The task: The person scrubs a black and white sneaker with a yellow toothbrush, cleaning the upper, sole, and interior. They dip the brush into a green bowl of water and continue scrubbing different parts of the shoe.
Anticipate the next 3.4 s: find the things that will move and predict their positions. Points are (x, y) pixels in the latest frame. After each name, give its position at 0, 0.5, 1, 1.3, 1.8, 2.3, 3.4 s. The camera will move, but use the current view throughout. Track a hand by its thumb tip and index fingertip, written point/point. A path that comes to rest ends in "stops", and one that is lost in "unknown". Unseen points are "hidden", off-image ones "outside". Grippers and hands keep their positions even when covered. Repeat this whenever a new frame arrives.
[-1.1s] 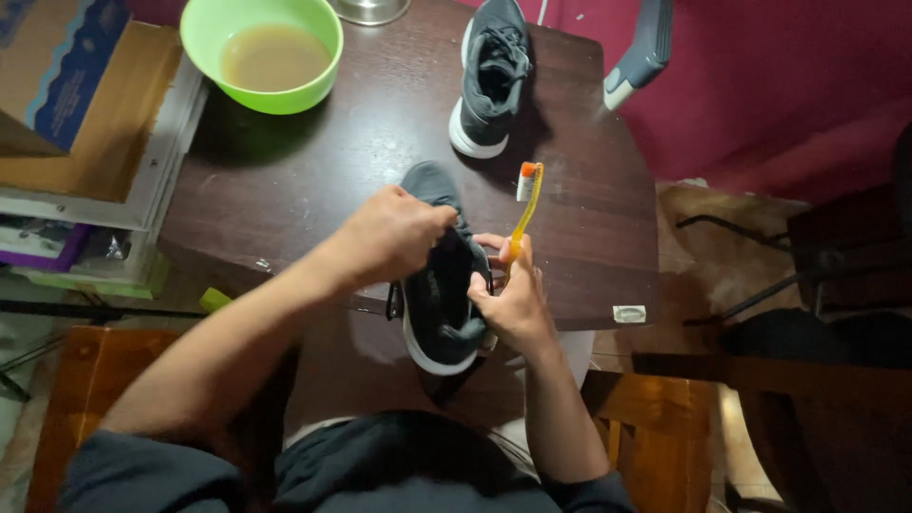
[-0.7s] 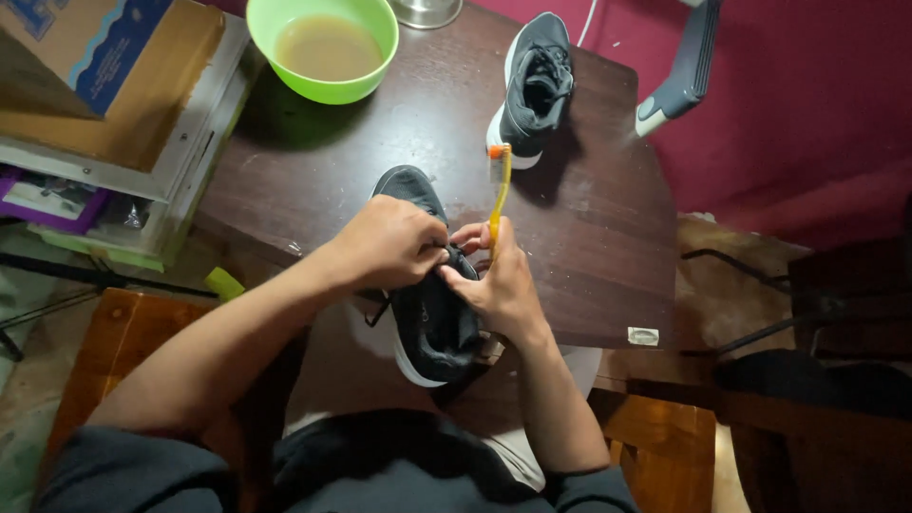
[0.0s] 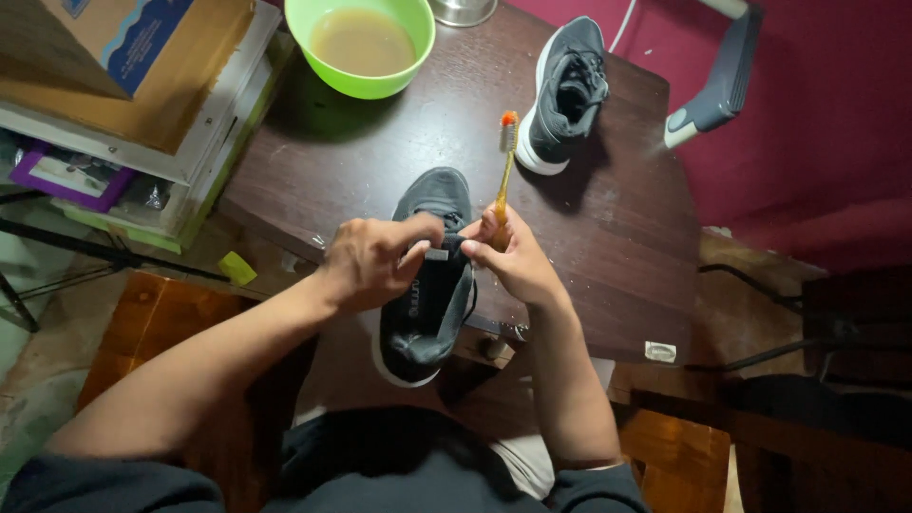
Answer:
yellow toothbrush: (504, 178) (421, 37) (409, 19) (432, 25) (430, 18) (494, 137) (427, 267)
black and white sneaker: (426, 278) (405, 259) (404, 259) (409, 262) (409, 259) (406, 254) (401, 255)
left hand: (420, 246)/(436, 238) (421, 258)/(418, 250) (414, 265)/(429, 240) (415, 269)/(427, 244) (415, 266)/(428, 241) (412, 257)/(411, 225) (408, 248)/(422, 227)
right hand: (462, 245)/(487, 232) (452, 65)/(433, 48) (443, 65)/(433, 20) (448, 81)/(444, 34) (452, 81)/(443, 33) (527, 171)/(523, 144) (426, 276)/(422, 270)

